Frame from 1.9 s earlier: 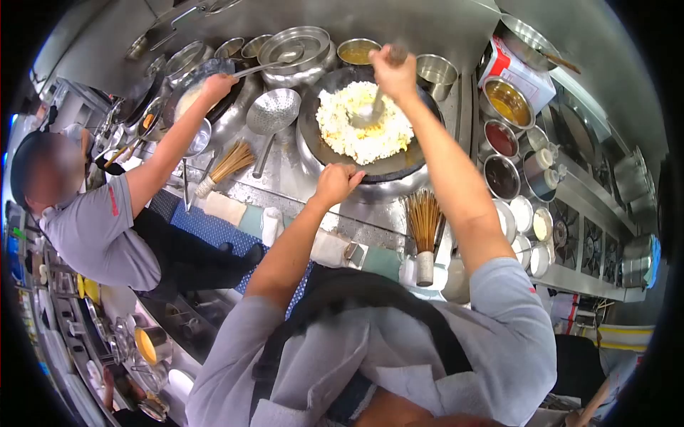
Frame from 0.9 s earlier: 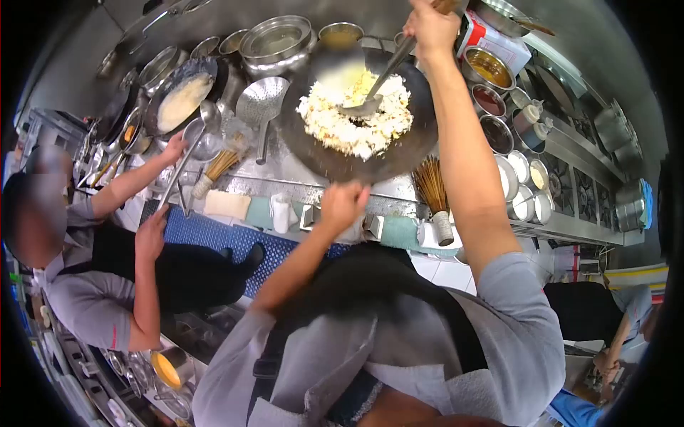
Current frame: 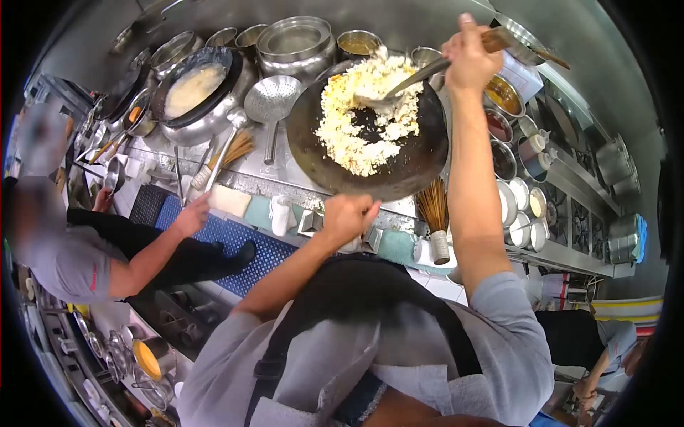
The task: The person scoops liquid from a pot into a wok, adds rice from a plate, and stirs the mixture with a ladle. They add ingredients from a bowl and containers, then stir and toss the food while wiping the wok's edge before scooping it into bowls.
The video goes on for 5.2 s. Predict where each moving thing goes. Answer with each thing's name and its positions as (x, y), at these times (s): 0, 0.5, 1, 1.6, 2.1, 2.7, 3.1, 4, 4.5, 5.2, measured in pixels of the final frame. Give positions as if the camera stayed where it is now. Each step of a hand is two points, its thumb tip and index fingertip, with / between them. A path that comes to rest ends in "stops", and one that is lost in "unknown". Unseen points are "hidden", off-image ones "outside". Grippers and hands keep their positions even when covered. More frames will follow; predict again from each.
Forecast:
black wok: (367, 128) (371, 109) (370, 109) (373, 109) (372, 117) (367, 138) (366, 133) (372, 111) stops
metal ladle with wooden handle: (424, 73) (400, 88) (395, 73) (407, 81) (413, 106) (427, 80) (432, 80) (403, 90) (423, 77) (402, 81)
left hand: (379, 195)/(366, 202) (380, 160)/(370, 163) (379, 162)/(369, 164) (379, 157)/(370, 161) (383, 174)/(369, 183) (378, 219)/(362, 227) (379, 205)/(360, 213) (383, 163)/(372, 166) stops
right hand: (459, 19)/(463, 42) (418, 36)/(424, 53) (394, 19)/(399, 33) (429, 29)/(436, 42) (437, 41)/(444, 61) (462, 20)/(467, 44) (475, 28)/(479, 54) (418, 45)/(422, 60) (437, 30)/(437, 39) (420, 35)/(423, 48)

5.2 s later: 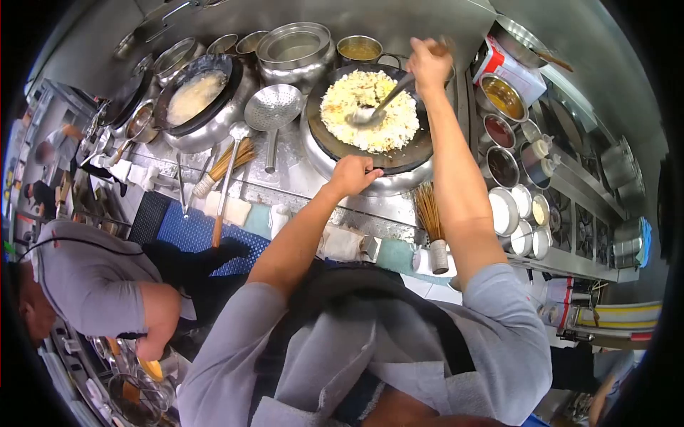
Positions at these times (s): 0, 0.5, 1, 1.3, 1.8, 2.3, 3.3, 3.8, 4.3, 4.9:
black wok: (372, 118) (368, 123) (363, 129) (365, 121) (367, 129) (371, 116) (376, 116) (373, 118) (370, 129) (362, 138)
metal ladle with wooden handle: (398, 90) (406, 120) (401, 99) (407, 119) (417, 99) (407, 90) (429, 93) (406, 101) (418, 94) (425, 98)
left hand: (380, 173)/(366, 174) (377, 183)/(363, 194) (377, 198)/(363, 206) (380, 175)/(365, 184) (377, 194)/(362, 205) (379, 167)/(369, 171) (380, 166)/(366, 174) (380, 169)/(367, 175) (379, 202)/(362, 208) (379, 211)/(362, 217)
right hand: (415, 42)/(419, 55) (432, 52)/(441, 74) (418, 47)/(421, 62) (437, 53)/(441, 74) (446, 48)/(449, 67) (412, 40)/(416, 58) (467, 57)/(468, 69) (417, 40)/(422, 53) (439, 38)/(445, 58) (457, 38)/(463, 63)

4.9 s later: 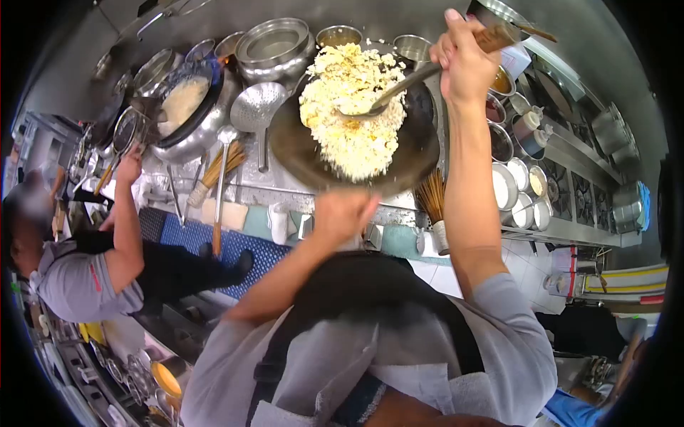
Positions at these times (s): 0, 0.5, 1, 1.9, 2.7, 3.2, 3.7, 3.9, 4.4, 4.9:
black wok: (354, 126) (358, 111) (356, 106) (360, 101) (351, 116) (350, 112) (354, 132) (353, 123) (357, 106) (357, 101)
metal ladle with wooden handle: (415, 78) (407, 106) (384, 84) (372, 72) (405, 95) (380, 99) (399, 76) (410, 100) (383, 88) (397, 64)
left hand: (379, 198)/(363, 205) (382, 172)/(367, 180) (375, 161)/(365, 161) (374, 164)/(363, 164) (374, 181)/(363, 187) (371, 171)/(360, 178) (371, 204)/(359, 212) (374, 181)/(360, 192) (371, 155)/(358, 160) (371, 154)/(359, 160)
right hand: (440, 15)/(450, 40) (433, 35)/(440, 55) (395, 31)/(400, 46) (377, 21)/(382, 32) (428, 23)/(438, 41) (393, 36)/(403, 56) (419, 19)/(427, 39) (434, 33)/(443, 56) (399, 39)/(403, 55) (397, 17)/(400, 31)

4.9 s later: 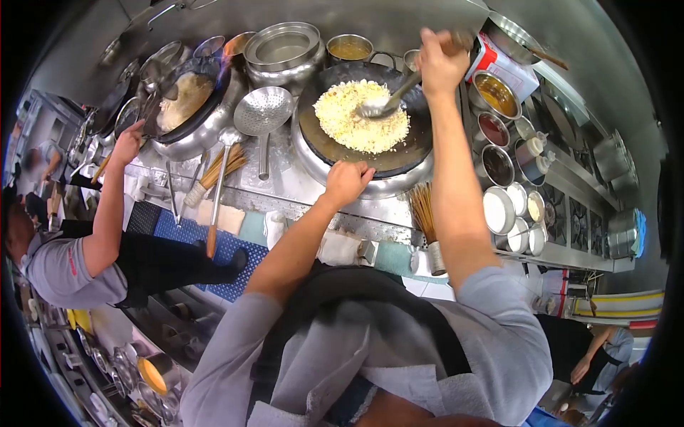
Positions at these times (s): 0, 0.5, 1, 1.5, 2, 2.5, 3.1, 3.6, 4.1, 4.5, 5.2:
black wok: (364, 118) (365, 118) (361, 143) (360, 151) (364, 130) (365, 124) stops
metal ladle with wooden handle: (409, 84) (400, 78) (409, 95) (415, 100) (418, 118) (410, 121) (403, 94) (390, 86) (398, 92) (390, 87) (412, 92)
left hand: (374, 171)/(361, 177) (374, 173)/(360, 178) (376, 214)/(363, 218) (370, 235)/(355, 241) (377, 200)/(360, 208) (380, 192)/(365, 199) (372, 177)/(367, 174) (264, 314)/(265, 316) (227, 387)/(230, 384) outside outside
right hand: (415, 36)/(416, 50) (395, 18)/(401, 32) (439, 41)/(443, 55) (457, 47)/(462, 69) (448, 59)/(453, 84) (436, 68)/(433, 86) (416, 44)/(419, 64) (396, 30)/(400, 44) (416, 41)/(421, 54) (400, 22)/(405, 33) (413, 44)/(413, 56)

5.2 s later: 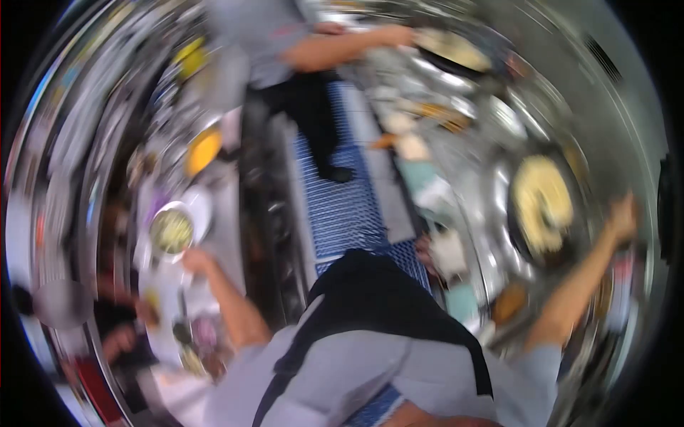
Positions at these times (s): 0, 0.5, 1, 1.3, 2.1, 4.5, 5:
metal ladle with wooden handle: (582, 230) (547, 253) (546, 249) (546, 249) (546, 249) (591, 225) (590, 236)
small steel bowl: (172, 232) (544, 166) (562, 176) (552, 185) (454, 155) hidden hidden
dark sauce squeeze bottle: (572, 361) (572, 361) (572, 367) (588, 371) (568, 294) hidden (589, 353)
left hand: (188, 244)/(190, 252) (523, 169)/(518, 170) (549, 177)/(546, 177) (540, 180)/(537, 177) (438, 172)/(437, 170) (473, 261)/(477, 250) (535, 249)/(529, 244)
right hand: (616, 207)/(609, 212) (557, 305)/(565, 299) (570, 357)/(569, 372) (588, 360)/(588, 372) (561, 292)/(571, 281) (624, 214)/(632, 203) (632, 217)/(623, 226)

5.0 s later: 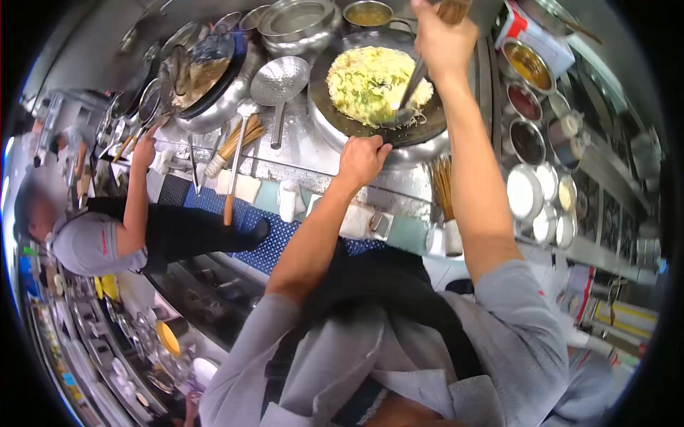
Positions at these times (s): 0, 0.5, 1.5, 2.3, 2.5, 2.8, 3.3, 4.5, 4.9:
black wok: (379, 90) (376, 120) (372, 89) (377, 88) (375, 107) (384, 85) (382, 84) (374, 113) (376, 123)
metal ladle with wooden handle: (418, 73) (414, 54) (386, 97) (401, 91) (414, 42) (405, 64) (394, 59) (412, 59) (414, 55)
left hand: (389, 148)/(378, 152) (368, 220)/(352, 225) (380, 144)/(365, 153) (385, 159)/(367, 171) (375, 185)/(359, 194) (382, 142)/(371, 145) (383, 143)/(372, 146) (369, 202)/(357, 209) (369, 225)/(353, 227)
right hand: (420, 0)/(424, 21) outside (381, 31)/(396, 64) (410, 15)/(423, 43) outside (401, 6)/(409, 23) (397, 12)/(405, 29) outside/(440, 9) outside/(467, 8)

